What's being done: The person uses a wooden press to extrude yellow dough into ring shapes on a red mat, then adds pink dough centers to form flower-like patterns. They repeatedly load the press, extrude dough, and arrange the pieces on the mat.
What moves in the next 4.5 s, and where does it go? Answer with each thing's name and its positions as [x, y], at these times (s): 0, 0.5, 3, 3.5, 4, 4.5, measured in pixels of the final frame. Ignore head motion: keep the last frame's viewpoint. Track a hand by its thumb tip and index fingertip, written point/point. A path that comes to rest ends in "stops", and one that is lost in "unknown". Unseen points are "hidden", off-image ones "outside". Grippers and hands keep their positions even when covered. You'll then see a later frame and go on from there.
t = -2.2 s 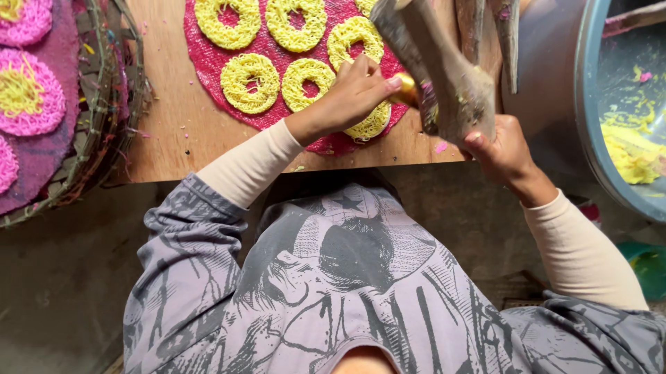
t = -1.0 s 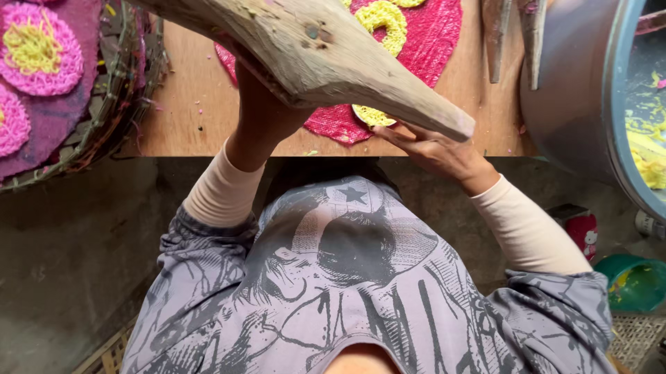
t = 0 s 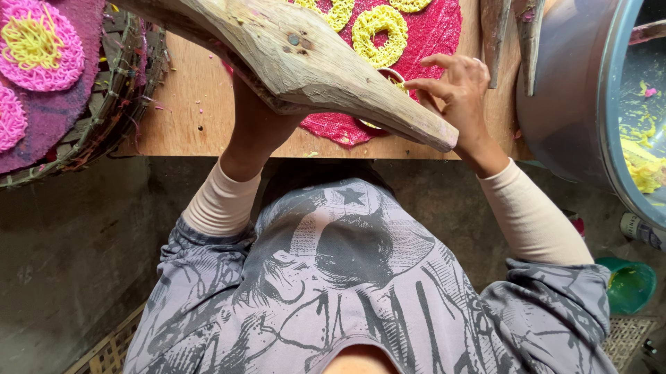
light wooden dough press with brass tube: [297, 60] [281, 53] hidden hidden hidden [612, 4]
scoop of yellow dough: hidden hidden [574, 171] [564, 165] [572, 158] outside
left hand: [328, 93]/[298, 48] [321, 82]/[286, 44] unknown
right hand: [411, 94]/[407, 90] [426, 90]/[418, 83] outside [614, 183]/[615, 187] [639, 190]/[631, 180] outside

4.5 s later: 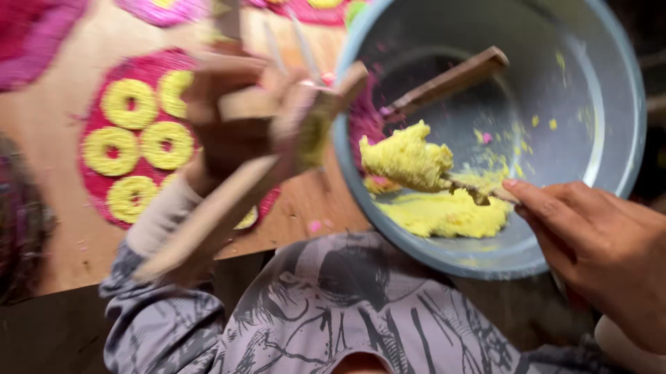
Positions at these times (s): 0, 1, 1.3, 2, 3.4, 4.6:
light wooden dough press with brass tube: [286, 135] [131, 103] [49, 51] outside [265, 246] [281, 185]
light wooden spatula: [494, 193] [216, 75] [227, 164] [437, 165] [406, 247] [406, 247]
scoop of yellow dough: [406, 159] [175, 65] [89, 27] [26, 72] hidden hidden
left hand: [293, 88]/[265, 87] [189, 55]/[107, 18] [121, 34]/outside [65, 36]/outside [259, 251]/[251, 233] [172, 111]/[210, 114]
right hand: [521, 217]/[508, 180] [273, 151]/[256, 127] [270, 184]/[256, 166] [458, 213]/[462, 194] [269, 291]/[284, 229] [341, 211]/[344, 219]

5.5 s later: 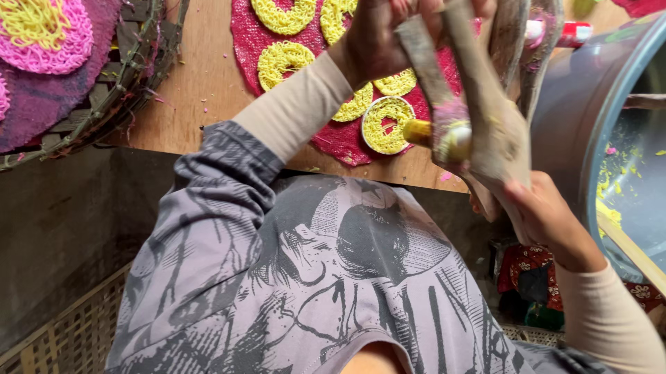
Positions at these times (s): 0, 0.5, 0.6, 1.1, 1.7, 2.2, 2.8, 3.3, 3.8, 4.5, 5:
light wooden dough press with brass tube: [470, 130] [484, 94] [444, 75] [392, 65] [392, 57] [385, 56] [373, 52] [364, 50] [361, 34] [420, 80] [499, 87]
white ring mold: [389, 125] [389, 125] [389, 125] [389, 125] [389, 125] [389, 125] [389, 125] [378, 128] [445, 114] [479, 85] [479, 85]
left hand: outside [460, 130]/[453, 80] [431, 114]/[414, 57] [390, 97]/[367, 46] [385, 89]/[365, 40] [378, 89]/[358, 40] [367, 89]/[346, 43] [361, 83]/[343, 42] [357, 71]/[341, 28] [415, 117]/[411, 60] [372, 65]/outside
right hand: [511, 182]/[480, 189] [423, 163]/[421, 132] [398, 159]/[393, 141] [399, 159]/[386, 140] [413, 132]/[410, 109] [423, 135]/[436, 100] [400, 123]/[414, 91] [362, 152]/[406, 104] [407, 113]/[459, 76] [464, 149]/[456, 88] [479, 179]/[473, 125]

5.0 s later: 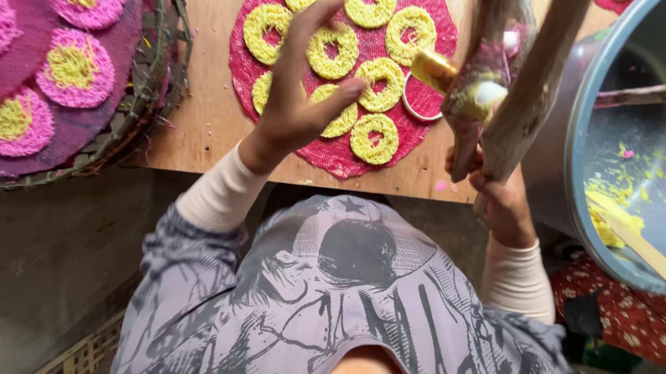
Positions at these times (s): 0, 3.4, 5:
light wooden dough press with brass tube: [489, 91] [448, 95] outside
left hand: [352, 79]/[326, 11] [360, 42]/[388, 36] outside
right hand: [476, 180]/[472, 130] [479, 127]/[480, 167] [469, 87]/[555, 42]

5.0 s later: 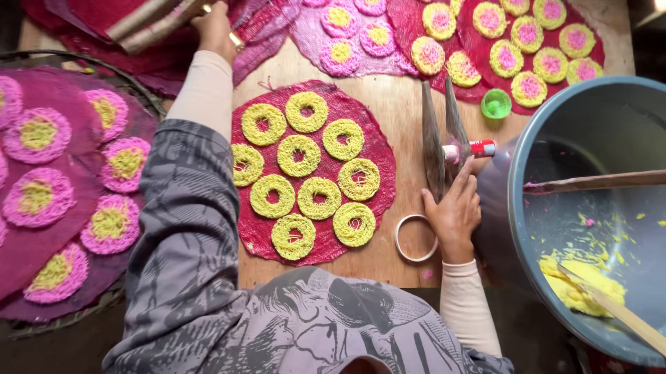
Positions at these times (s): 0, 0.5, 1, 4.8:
dark wooden dough press with red tube: [450, 152] [419, 162] [385, 222] [327, 98]
left hand: outside [328, 89]/[340, 101] [305, 143]/[329, 162] unknown
right hand: [423, 193]/[476, 159] [426, 237]/[437, 197] [425, 238]/[404, 247] [332, 90]/[353, 120]

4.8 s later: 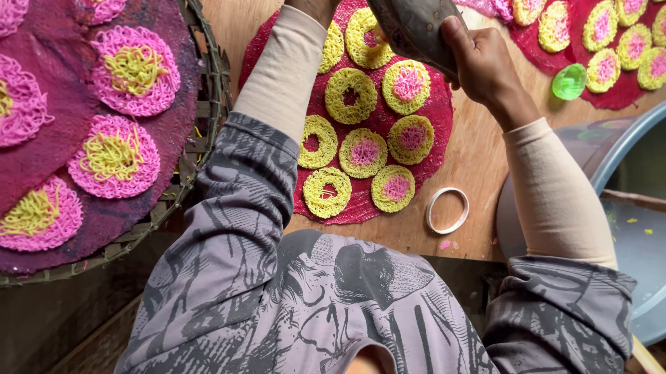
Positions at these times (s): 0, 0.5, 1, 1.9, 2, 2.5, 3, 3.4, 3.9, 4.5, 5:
dark wooden dough press with red tube: [416, 26] [421, 18] [516, 85] outside outside outside outside outside outside outside outside
dark brown wooden spatula: [635, 201] [635, 201] [635, 201] [635, 201] [635, 201] [624, 255] outside [568, 242] [614, 284] [607, 255] [620, 250]
lump of pink dough: hidden hidden hidden hidden hidden [548, 221] [595, 250] [524, 221] [569, 226] [541, 219] [548, 218]
right hand: [449, 24]/[443, 68] [456, 19]/[441, 55] [604, 120]/[594, 125] unknown

